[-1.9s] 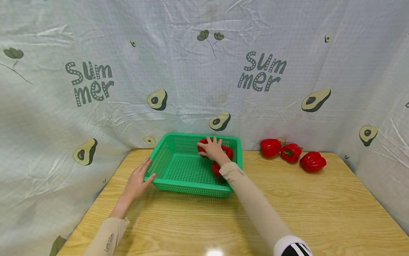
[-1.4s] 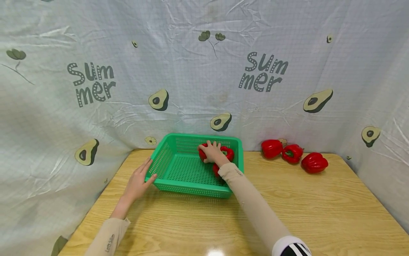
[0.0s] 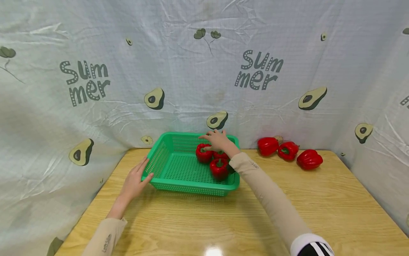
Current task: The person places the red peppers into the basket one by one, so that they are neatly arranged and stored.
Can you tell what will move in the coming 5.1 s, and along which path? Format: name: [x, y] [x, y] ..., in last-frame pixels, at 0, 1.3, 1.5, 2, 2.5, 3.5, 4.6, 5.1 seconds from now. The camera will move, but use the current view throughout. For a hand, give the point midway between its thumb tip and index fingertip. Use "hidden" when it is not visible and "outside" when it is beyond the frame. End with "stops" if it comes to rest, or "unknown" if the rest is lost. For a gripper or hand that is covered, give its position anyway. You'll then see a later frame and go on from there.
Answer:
red bell pepper: [309, 160] [309, 160] [309, 160] [308, 159] [308, 161] [302, 161] [296, 157] [287, 153]
right hand: [199, 143] [255, 146] [269, 148] [294, 151] [304, 151] [295, 157] [287, 151] [279, 148]

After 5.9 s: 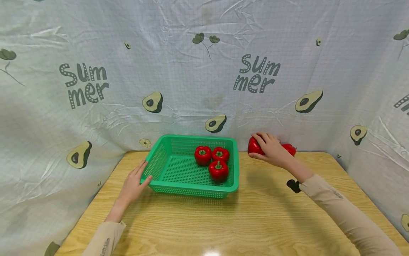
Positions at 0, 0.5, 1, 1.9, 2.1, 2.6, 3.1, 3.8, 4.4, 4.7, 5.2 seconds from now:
red bell pepper: [258, 147] [235, 141] [210, 138] [194, 156] [195, 160] [196, 166] [197, 167] [199, 168] stops
right hand: [248, 145] [224, 142] [199, 139] [184, 158] [185, 163] [187, 169] [188, 171] [191, 169] [193, 163] [199, 163] [210, 163]

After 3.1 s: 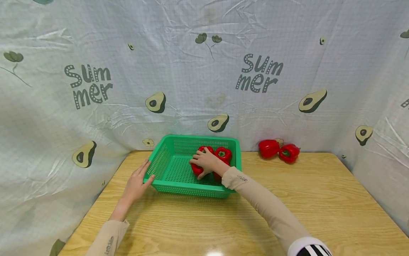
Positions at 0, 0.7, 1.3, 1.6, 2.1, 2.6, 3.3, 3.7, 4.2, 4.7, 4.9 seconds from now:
right hand: [191, 171] [193, 169] [196, 162] [202, 163] [213, 162] [233, 161] [263, 160] [277, 155] stops

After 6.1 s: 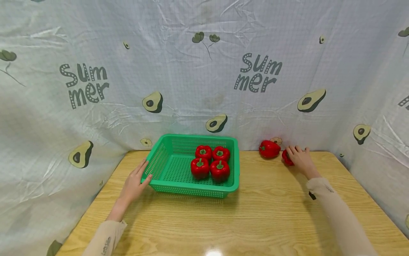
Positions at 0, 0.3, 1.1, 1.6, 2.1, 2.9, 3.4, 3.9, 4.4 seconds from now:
red bell pepper: [290, 156] [289, 157] [278, 158] [263, 154] [249, 150] [207, 141] [193, 142] [186, 149] [186, 151]
right hand: [284, 154] [282, 156] [270, 159] [255, 155] [241, 151] [199, 140] [186, 141] [178, 147] [175, 154]

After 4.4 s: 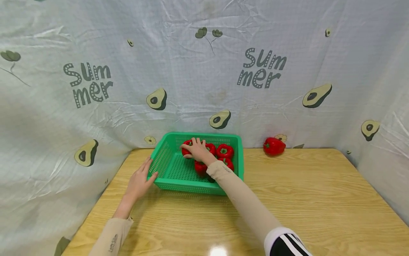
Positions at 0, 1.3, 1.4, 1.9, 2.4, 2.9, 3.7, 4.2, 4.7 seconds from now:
right hand: [179, 152] [183, 150] [183, 151] [185, 145] [189, 144] [211, 148] [251, 148] [266, 146] [269, 142]

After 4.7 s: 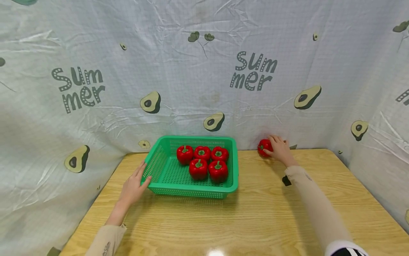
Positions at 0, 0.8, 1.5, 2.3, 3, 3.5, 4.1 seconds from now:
red bell pepper: [267, 148] [267, 149] [268, 150] [264, 151] [261, 152] [257, 154] [249, 152]
right hand: [262, 143] [258, 149] [260, 150] [256, 152] [255, 153] [251, 155] [244, 152]

